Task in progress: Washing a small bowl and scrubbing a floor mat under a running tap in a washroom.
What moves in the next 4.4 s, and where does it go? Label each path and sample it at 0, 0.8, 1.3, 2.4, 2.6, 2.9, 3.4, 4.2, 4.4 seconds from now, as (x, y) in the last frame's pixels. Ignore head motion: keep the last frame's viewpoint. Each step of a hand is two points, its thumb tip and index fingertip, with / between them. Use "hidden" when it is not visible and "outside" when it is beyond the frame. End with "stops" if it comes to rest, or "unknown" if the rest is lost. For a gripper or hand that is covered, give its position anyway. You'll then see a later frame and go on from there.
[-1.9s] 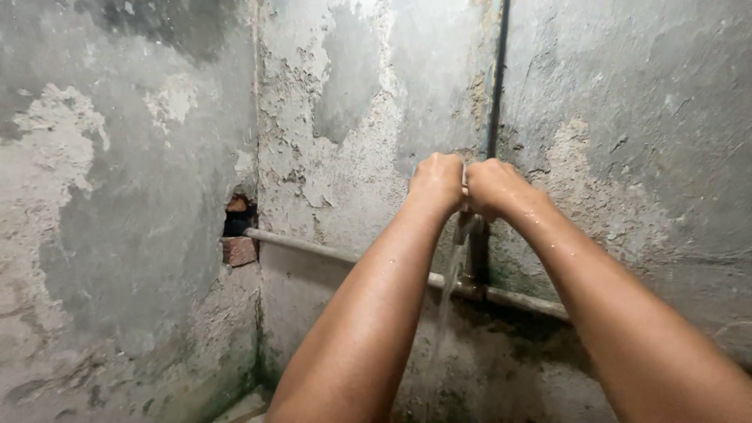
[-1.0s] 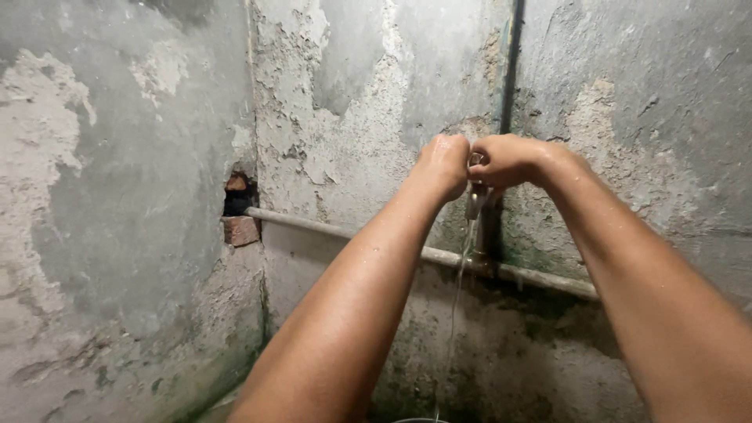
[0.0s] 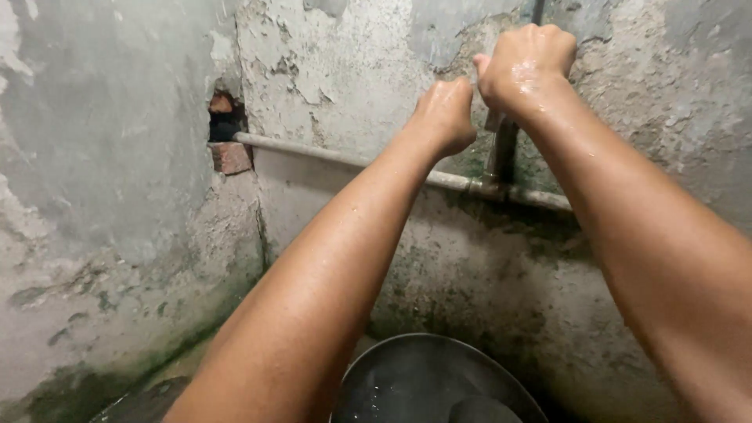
small metal bowl: (484, 412) (484, 412) outside outside outside outside outside outside outside
left hand: (459, 118)/(462, 102) (467, 370)/(453, 351) outside outside outside outside outside outside outside
right hand: (478, 60)/(518, 67) outside/(537, 411) outside outside outside outside (466, 417)/outside outside outside

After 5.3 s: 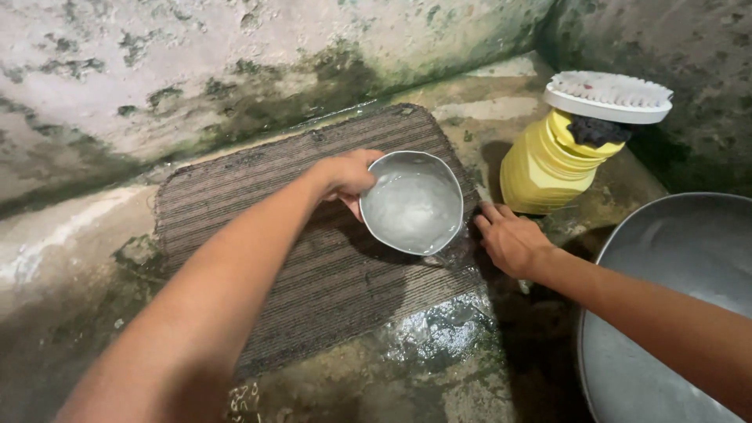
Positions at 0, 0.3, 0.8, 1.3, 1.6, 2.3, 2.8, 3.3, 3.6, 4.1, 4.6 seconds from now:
small metal bowl: (411, 203) (378, 208) (284, 228) (134, 276) (74, 275) (203, 186) (47, 275) (30, 319) stops
left hand: (375, 191)/(394, 171) (347, 194)/(366, 167) (251, 214)/(277, 179) (112, 249)/(151, 220) (52, 243)/(99, 211) (183, 204)/(200, 190) (66, 310)/(16, 315) (62, 329)/outside (103, 283)/(77, 239) (296, 328)/(290, 305) (303, 338)/(304, 326)
right hand: (486, 245)/(483, 224) (457, 261)/(444, 219) (386, 289)/(362, 246) (304, 301)/(275, 263) (299, 303)/(269, 265) (363, 310)/(327, 248) (397, 321)/(335, 263) (393, 323)/(335, 267) (398, 313)/(346, 272) (406, 320)/(391, 300) (407, 316)/(387, 290)

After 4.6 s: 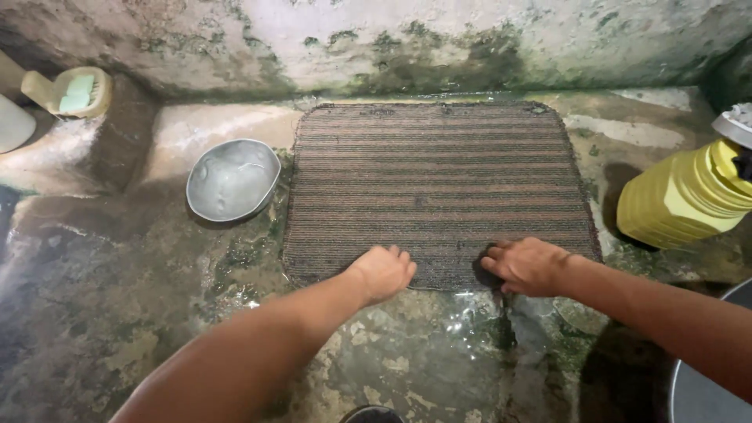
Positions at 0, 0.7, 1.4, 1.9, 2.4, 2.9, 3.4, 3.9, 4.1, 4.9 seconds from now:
brown striped floor mat with green backing: (435, 194) (433, 181) (434, 170) (475, 51) (478, 80) (466, 138) (488, 130) (439, 170) (419, 162) (411, 170)
left hand: (396, 279)/(400, 269) (371, 272)/(383, 243) (345, 148)/(339, 138) outside outside outside outside (293, 36)/(281, 38) (306, 42)/(297, 27) (336, 258)/(349, 236)
right hand: (504, 292)/(490, 264) (510, 249)/(506, 229) (571, 193)/(560, 186) (679, 13)/outside outside outside outside (608, 54)/(598, 42) (562, 48)/(558, 30) (489, 246)/(478, 232)

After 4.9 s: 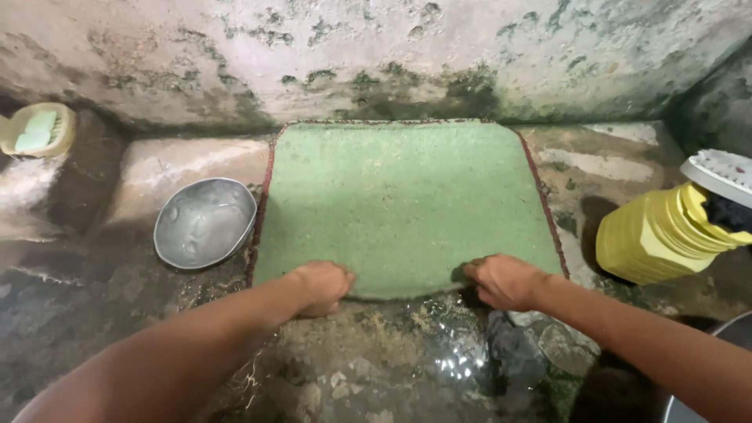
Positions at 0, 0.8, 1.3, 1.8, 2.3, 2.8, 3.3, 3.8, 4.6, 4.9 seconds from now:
small metal bowl: (206, 222) (206, 222) (199, 230) (205, 210) (501, 210) outside outside outside outside outside
brown striped floor mat with green backing: (403, 209) (407, 221) (418, 217) stops
left hand: (328, 302)/(341, 279) (308, 322)/(325, 309) (253, 244)/(232, 225) (259, 230)/(258, 221) (433, 232)/(437, 225) outside outside outside (747, 384)/outside (633, 293)/(633, 284)
right hand: (483, 292)/(471, 277) (504, 305)/(493, 309) (480, 216)/(482, 212) (464, 192)/(466, 191) (581, 182)/(589, 209) outside outside outside outside (718, 290)/(689, 267)

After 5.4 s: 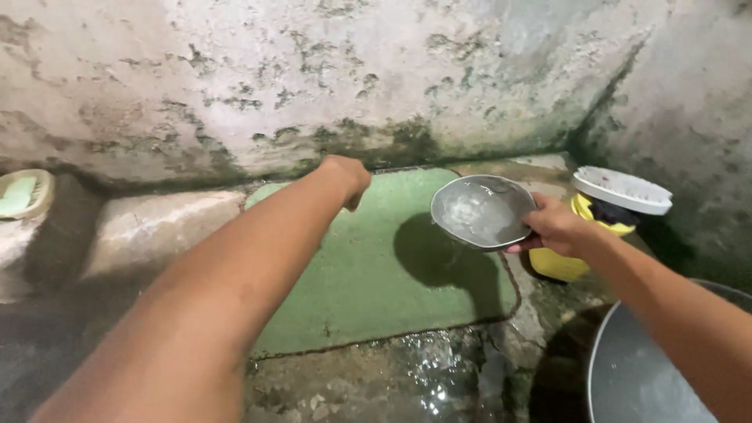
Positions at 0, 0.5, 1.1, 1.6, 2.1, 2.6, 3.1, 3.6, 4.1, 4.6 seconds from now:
small metal bowl: (484, 213) (422, 189) (346, 169) (290, 161) (334, 159) (407, 160) (465, 163) (482, 170) (473, 168) (443, 186)
left hand: (342, 203)/(348, 194) (296, 209)/(290, 197) (292, 196)/(284, 195) (262, 183)/(265, 194) (269, 176)/(270, 185) (281, 175)/(282, 186) (311, 175)/(309, 186) (332, 174)/(328, 185) (327, 169)/(323, 180) (324, 169)/(320, 178)
right hand: (520, 221)/(508, 203) (452, 198)/(450, 172) (371, 173)/(369, 156) (316, 163)/(314, 144) (355, 161)/(356, 144) (428, 163)/(437, 144) (483, 168)/(497, 148) (504, 172)/(512, 152) (496, 170)/(501, 149) (466, 182)/(467, 156)

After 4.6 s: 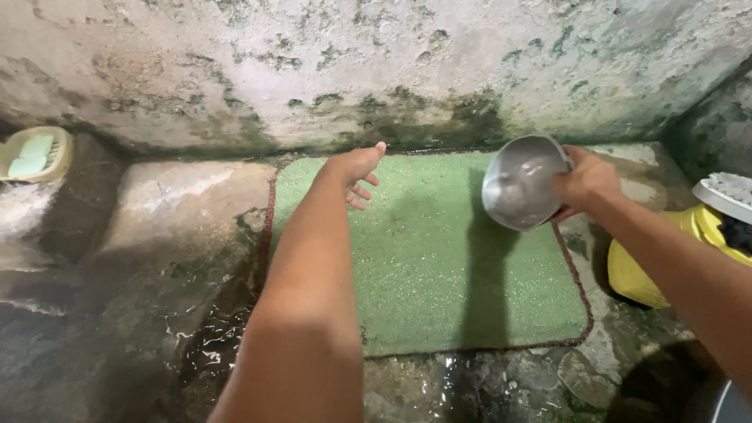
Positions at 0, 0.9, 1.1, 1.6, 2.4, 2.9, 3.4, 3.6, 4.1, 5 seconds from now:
small metal bowl: (526, 182) (625, 209) outside outside outside outside (555, 247) (486, 252) (365, 151) (351, 122)
left hand: (381, 147)/(372, 156) (389, 143)/(371, 159) (445, 148)/(421, 171) (690, 302)/(655, 307) (664, 301)/(636, 311) (678, 250)/(648, 263) (426, 130)/(418, 143) (354, 127)/(348, 140) (292, 156)/(284, 180) (316, 167)/(319, 172)
right hand: (561, 182)/(563, 147) (693, 206)/(671, 176) outside outside outside outside (607, 252)/(587, 229) (521, 240)/(504, 219) (400, 150)/(381, 132) (377, 140)/(387, 98)

